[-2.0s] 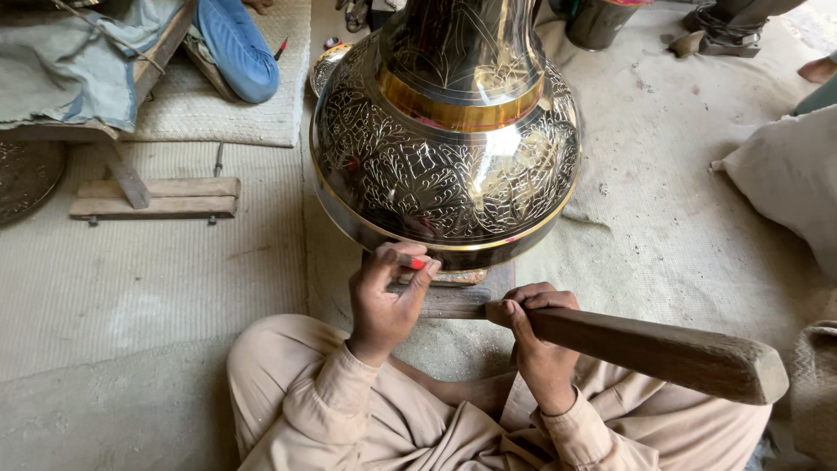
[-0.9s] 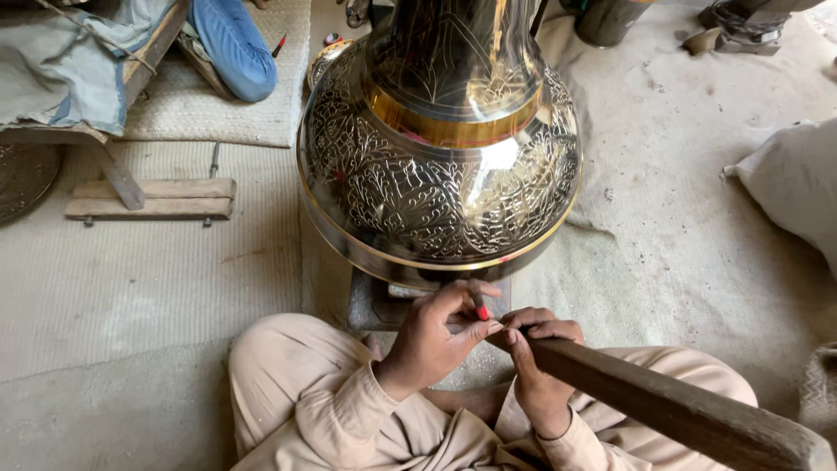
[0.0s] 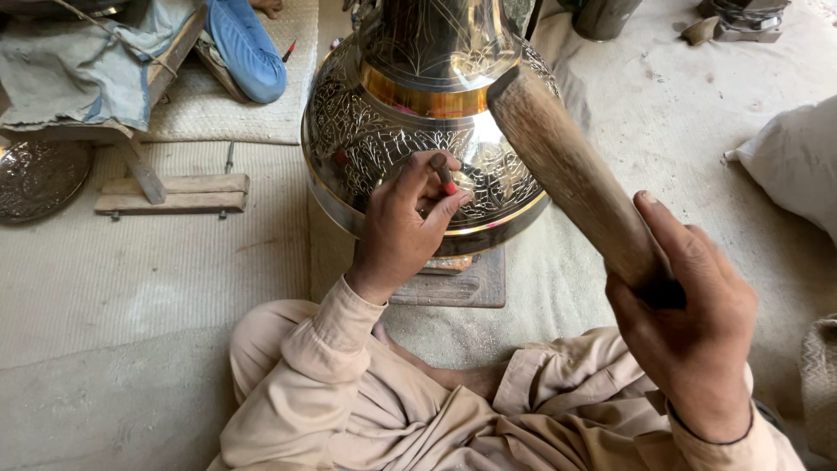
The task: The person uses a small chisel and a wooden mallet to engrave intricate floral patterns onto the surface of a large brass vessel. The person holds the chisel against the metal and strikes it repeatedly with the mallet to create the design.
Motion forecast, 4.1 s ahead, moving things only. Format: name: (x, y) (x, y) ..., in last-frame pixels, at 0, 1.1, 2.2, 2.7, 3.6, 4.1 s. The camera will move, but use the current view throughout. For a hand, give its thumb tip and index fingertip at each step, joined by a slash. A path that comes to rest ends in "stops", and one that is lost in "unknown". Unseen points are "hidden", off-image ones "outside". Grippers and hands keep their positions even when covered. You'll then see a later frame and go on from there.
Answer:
small chisel with red grip: (449, 184) (475, 194) (525, 224) (522, 234) hidden hidden
wooden stick mallet: (595, 196) (598, 233) (617, 277) (633, 282) (555, 229) (549, 254)
left hand: (468, 197)/(452, 164) (486, 204)/(483, 181) (496, 239)/(543, 218) (494, 242)/(542, 228) (447, 217)/(437, 206) (457, 206)/(451, 190)
right hand: (613, 275)/(652, 204) (649, 263)/(643, 222) (577, 311)/(635, 279) (585, 304)/(636, 280) (621, 248)/(577, 205) (627, 265)/(591, 233)

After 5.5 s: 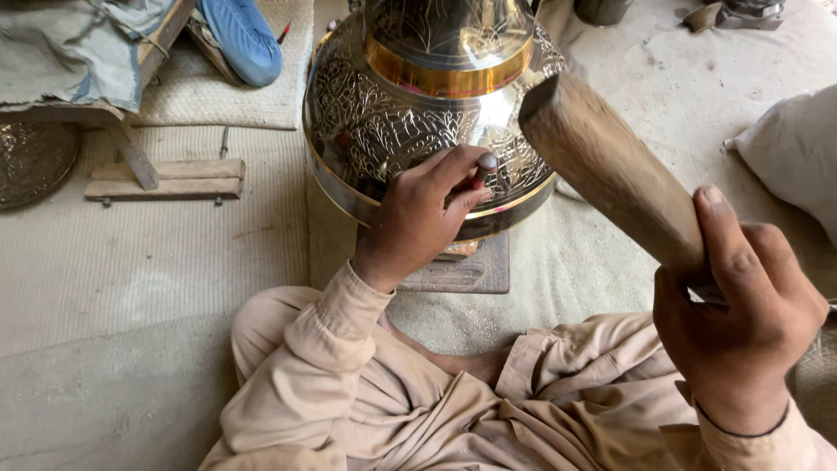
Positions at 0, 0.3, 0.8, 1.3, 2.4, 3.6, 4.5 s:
small chisel with red grip: (480, 177) (482, 179) (453, 199) (431, 214) (432, 227) (196, 126) (298, 134)
wooden stick mallet: (641, 203) (631, 196) (577, 226) (569, 258) (569, 266) (619, 178) (514, 270)
left hand: (490, 191)/(488, 156) (487, 192)/(492, 159) (464, 200)/(455, 187) (455, 218)/(426, 209) (462, 213)/(432, 217) (221, 105)/(197, 106) (309, 139)/(319, 138)
right hand: (689, 242)/(692, 189) (688, 233)/(690, 181) (653, 236)/(609, 202) (574, 261)/(488, 245) (566, 265)/(477, 253) (590, 207)/(606, 182) (580, 159)/(555, 146)

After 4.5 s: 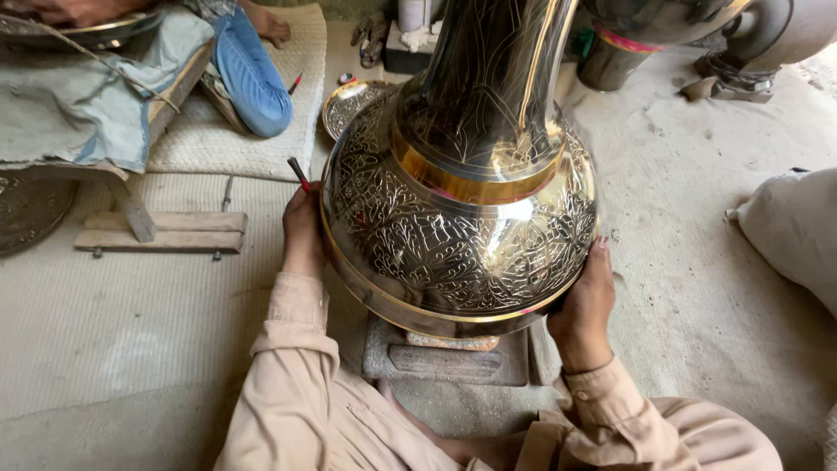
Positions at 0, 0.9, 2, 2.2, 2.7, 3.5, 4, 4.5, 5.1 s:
small chisel with red grip: (303, 181) (297, 179) (286, 209) (285, 208) (284, 221) (291, 216) (288, 231) (268, 252) (458, 241)
wooden stick mallet: (540, 351) (540, 351) (540, 351) (540, 351) (540, 351) (540, 351) (540, 351) (551, 350) outside
large engraved brass vase: (462, 196) (459, 196) (471, 196) (476, 196) (474, 201) (468, 207) (461, 220) stops
left hand: (315, 187)/(325, 185) (311, 182)/(322, 183) (304, 207)/(311, 209) (303, 208)/(312, 209) (302, 219)/(311, 219) (308, 217)/(316, 218) (301, 235)/(304, 222) (293, 248)/(258, 232) (484, 263)/(471, 223)
right hand: (606, 242)/(576, 221) (597, 253)/(572, 224) (587, 240)/(572, 215) (594, 244)/(582, 214) (590, 242)/(572, 215) (598, 245)/(580, 218) (565, 255)/(559, 252) (541, 279)/(543, 290) (662, 394)/(684, 327)

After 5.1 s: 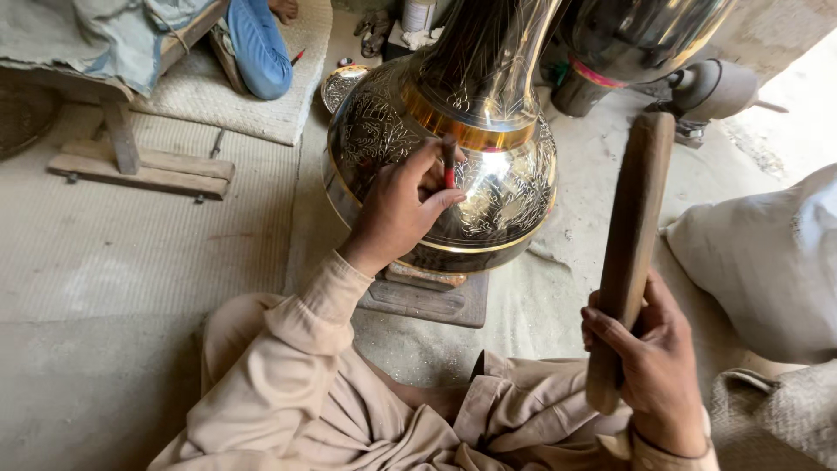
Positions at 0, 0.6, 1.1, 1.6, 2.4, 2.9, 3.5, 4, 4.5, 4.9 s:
small chisel with red grip: (449, 170) (471, 177) (464, 176) (462, 187) (459, 199) (452, 200) (450, 204) (449, 213) (448, 222) (447, 228)
wooden stick mallet: (628, 262) (612, 208) (610, 189) (589, 200) (581, 219) (568, 223) (565, 232) (554, 243) (555, 244) (544, 267)
left hand: (466, 192)/(461, 155) (476, 201)/(481, 163) (474, 197)/(474, 164) (473, 201)/(469, 177) (470, 208)/(466, 190) (466, 209)/(456, 199) (465, 212)/(451, 205) (455, 224)/(450, 212) (451, 229)/(450, 222) (459, 241)/(448, 228)
right hand: (588, 313)/(608, 264) (640, 249)/(631, 196) (639, 231)/(623, 192) (630, 244)/(610, 203) (637, 270)/(610, 221) (641, 269)/(607, 231) (637, 278)/(608, 235) (616, 285)/(582, 236) (602, 279)/(574, 235) (598, 292)/(568, 255)

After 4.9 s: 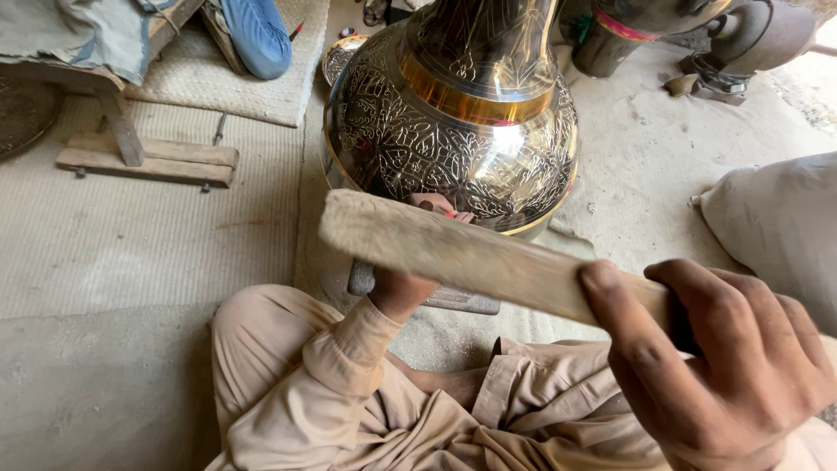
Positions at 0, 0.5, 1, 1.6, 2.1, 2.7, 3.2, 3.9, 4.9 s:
small chisel with red grip: (449, 215) (463, 165) (488, 162) (505, 181) (511, 186) (507, 204) (506, 209) (499, 225) (493, 232)
wooden stick mallet: (556, 281) (564, 233) (679, 215) (633, 238) (607, 242) (596, 255) (601, 267) (612, 295) (593, 292)
left hand: (463, 228)/(450, 215) (479, 183)/(474, 154) (491, 192)/(507, 128) (496, 196)/(524, 168) (502, 207)/(528, 176) (497, 220)/(535, 193) (488, 223)/(535, 202) (482, 240)/(526, 219) (474, 247)/(516, 240)
right hand: (622, 290)/(585, 250) (554, 297)/(597, 236) (622, 278)/(657, 242) (624, 298)/(662, 250) (627, 299)/(652, 258) (604, 306)/(645, 277) (599, 312)/(626, 280) (573, 312)/(608, 285) (568, 305)/(599, 294)

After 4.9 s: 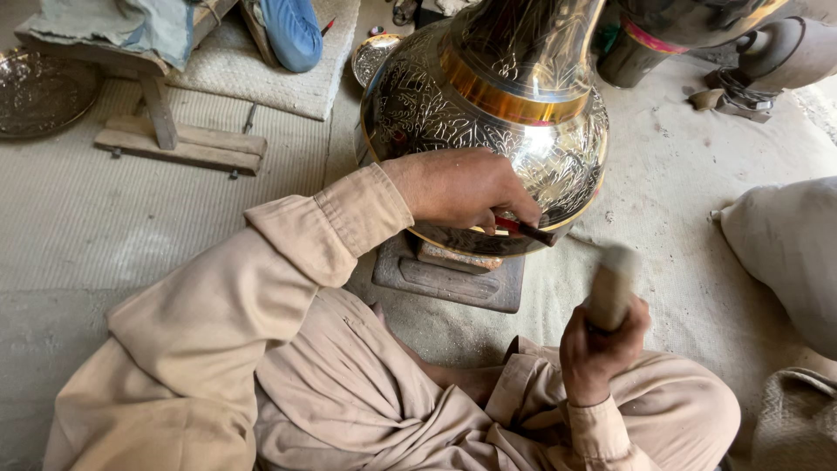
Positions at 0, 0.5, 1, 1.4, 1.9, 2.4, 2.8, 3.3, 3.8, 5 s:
small chisel with red grip: (518, 228) (513, 238) (374, 191) (338, 230) (352, 227) (343, 252) (326, 248) (466, 168) (491, 143) (478, 155)
wooden stick mallet: (609, 294) (590, 292) (629, 263) (689, 319) (687, 264) (685, 193) (659, 217) (614, 143) (615, 143) (618, 154)
left hand: (498, 242)/(540, 236) (486, 242)/(532, 240) (395, 193)/(388, 185) (364, 228)/(344, 213) (374, 230)/(357, 215) (364, 248)/(348, 239) (346, 245)/(329, 234) (487, 182)/(474, 157) (506, 167)/(501, 115) (496, 166)/(483, 149)
right hand: (584, 307)/(616, 296) (586, 308)/(622, 305) (573, 304)/(605, 299) (641, 331)/(665, 291) (674, 346)/(728, 296) (679, 265)/(698, 174) (636, 289)/(665, 213) (608, 217)/(636, 137) (642, 172)/(631, 101) (641, 146)/(595, 102)

